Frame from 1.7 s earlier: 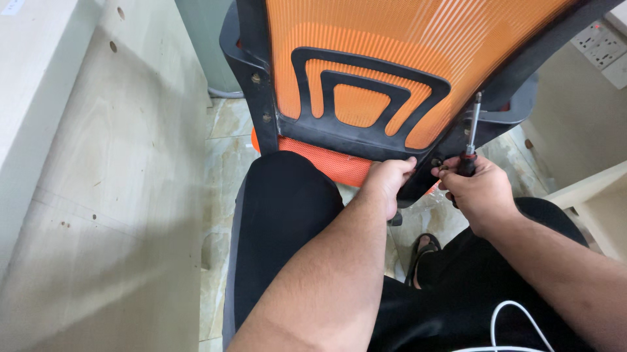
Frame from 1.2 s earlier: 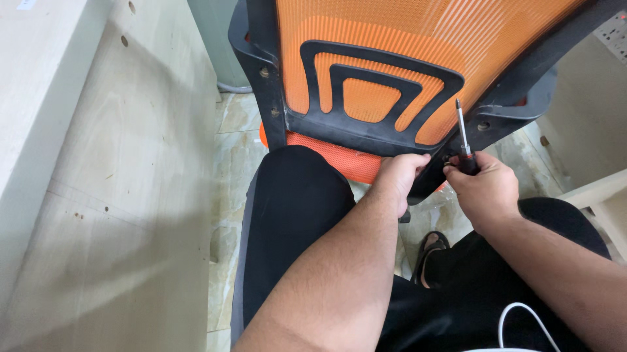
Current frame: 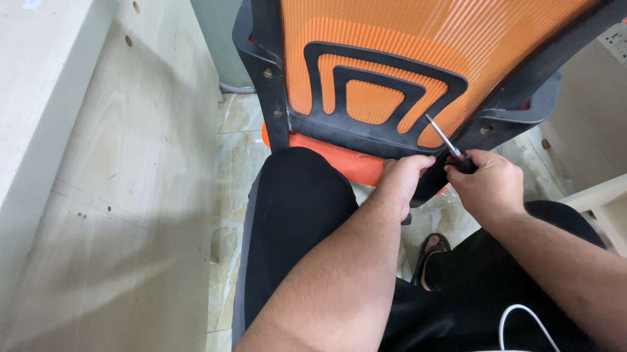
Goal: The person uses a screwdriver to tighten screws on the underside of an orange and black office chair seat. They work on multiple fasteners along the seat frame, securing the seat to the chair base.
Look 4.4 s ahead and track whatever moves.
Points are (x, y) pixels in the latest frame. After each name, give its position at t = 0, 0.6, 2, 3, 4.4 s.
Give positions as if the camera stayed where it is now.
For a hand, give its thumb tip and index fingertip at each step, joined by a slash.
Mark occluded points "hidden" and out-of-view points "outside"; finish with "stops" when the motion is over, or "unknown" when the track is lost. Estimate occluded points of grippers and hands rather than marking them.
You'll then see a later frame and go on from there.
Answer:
red and black screwdriver: (456, 153) (459, 150) (489, 150) (489, 172) (481, 190)
left hand: (430, 158)/(417, 160) (432, 157)/(423, 162) (438, 178)/(418, 169) (446, 158)/(430, 162) (444, 150)/(420, 148)
right hand: (449, 168)/(454, 161) (451, 166)/(457, 163) (459, 162)/(466, 166) (493, 181)/(479, 182) (487, 196)/(470, 194)

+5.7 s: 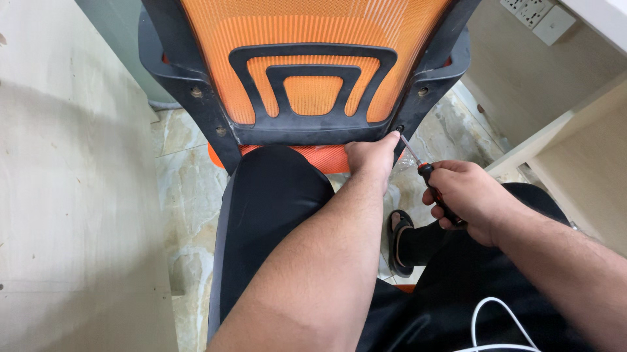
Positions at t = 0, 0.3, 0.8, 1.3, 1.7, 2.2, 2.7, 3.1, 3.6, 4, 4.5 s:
red and black screwdriver: (426, 171) (427, 172) (430, 175) (429, 171) (424, 168) (421, 169) (410, 170) (416, 171) (419, 169) (420, 174) (416, 173)
left hand: (398, 135)/(362, 147) (399, 132)/(360, 148) (397, 132)/(359, 147) (396, 132)/(360, 146) (387, 127)/(371, 137) (384, 125)/(369, 137) (382, 126)/(374, 129) (387, 130)/(370, 138) (391, 135)/(374, 132) (389, 140)/(393, 136) (386, 136)/(391, 135)
right hand: (431, 178)/(419, 180) (429, 178)/(418, 180) (434, 184)/(424, 180) (434, 180)/(420, 179) (419, 182)/(436, 166) (412, 179)/(416, 184) (408, 163)/(399, 172) (407, 180)/(417, 181) (412, 177)/(415, 181) (421, 177)/(415, 189) (408, 182)/(415, 186)

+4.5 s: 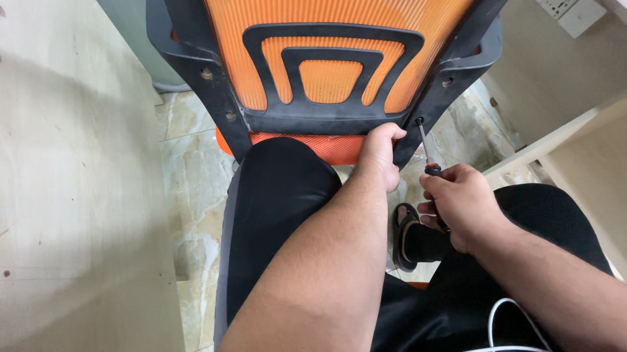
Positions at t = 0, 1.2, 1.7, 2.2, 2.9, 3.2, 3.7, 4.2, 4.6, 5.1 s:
left hand: (402, 130)/(407, 129) (402, 133)/(403, 133) (403, 131)/(402, 130) (417, 139)/(406, 147) (425, 150)/(423, 156) (428, 152)/(430, 155) (430, 148)/(431, 157) (441, 156)/(433, 168) (444, 160)/(443, 164) (449, 161)/(445, 166)
right hand: (424, 178)/(432, 183) (420, 181)/(425, 186) (428, 181)/(434, 186) (429, 182)/(433, 185) (445, 186)/(430, 192) (434, 186)/(428, 187) (425, 197)/(430, 201) (432, 192)/(432, 195) (446, 188)/(433, 194) (446, 184)/(426, 188)

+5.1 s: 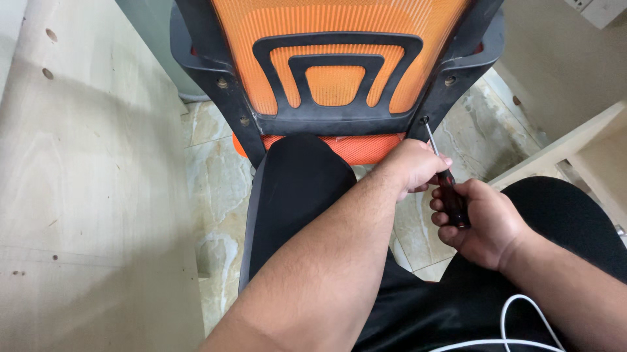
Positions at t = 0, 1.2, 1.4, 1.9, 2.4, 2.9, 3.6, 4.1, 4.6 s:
left hand: (455, 160)/(452, 166) (442, 161)/(439, 170) (446, 156)/(440, 166) (446, 159)/(437, 167) (440, 159)/(435, 168) (445, 158)/(440, 171) (448, 165)/(440, 177) (452, 160)/(444, 174) (447, 157)/(438, 166)
right hand: (451, 183)/(431, 188) (435, 191)/(427, 194) (440, 187)/(432, 190) (443, 186)/(433, 193) (439, 188)/(429, 195) (446, 186)/(433, 194) (439, 190)/(436, 198) (448, 187)/(438, 194) (453, 182)/(439, 195)

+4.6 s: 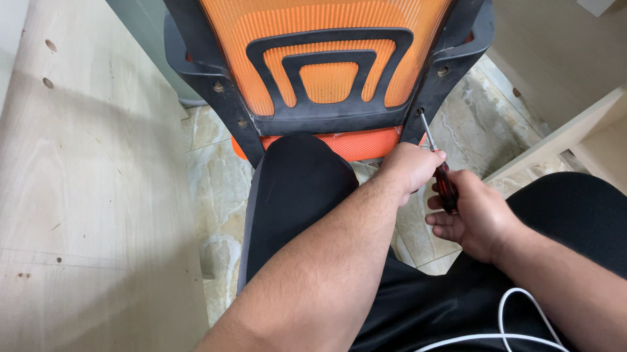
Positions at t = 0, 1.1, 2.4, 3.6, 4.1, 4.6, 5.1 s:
left hand: (445, 153)/(436, 163) (446, 143)/(437, 164) (448, 140)/(434, 162) (452, 143)/(442, 163) (450, 144)/(443, 167) (444, 149)/(428, 166) (445, 147)/(437, 169)
right hand: (451, 178)/(438, 191) (442, 179)/(435, 191) (447, 176)/(437, 185) (448, 177)/(440, 185) (445, 177)/(443, 186) (438, 185)/(440, 194) (440, 180)/(440, 193)

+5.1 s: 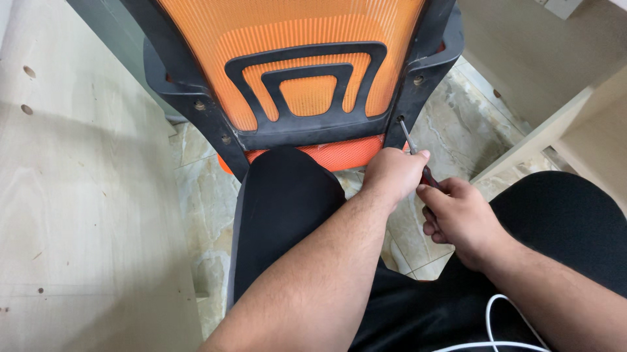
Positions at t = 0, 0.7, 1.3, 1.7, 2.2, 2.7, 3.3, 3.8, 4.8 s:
left hand: (424, 155)/(419, 176) (430, 150)/(422, 174) (431, 151)/(421, 171) (424, 150)/(417, 172) (425, 149)/(419, 167) (432, 145)/(431, 166) (436, 147)/(431, 163) (432, 144)/(434, 164) (435, 157)/(418, 170)
right hand: (421, 188)/(423, 201) (425, 184)/(426, 193) (433, 179)/(426, 191) (424, 185)/(423, 196) (439, 178)/(426, 192) (446, 168)/(427, 186) (443, 174)/(429, 189) (433, 163)/(425, 181) (421, 192)/(422, 200)

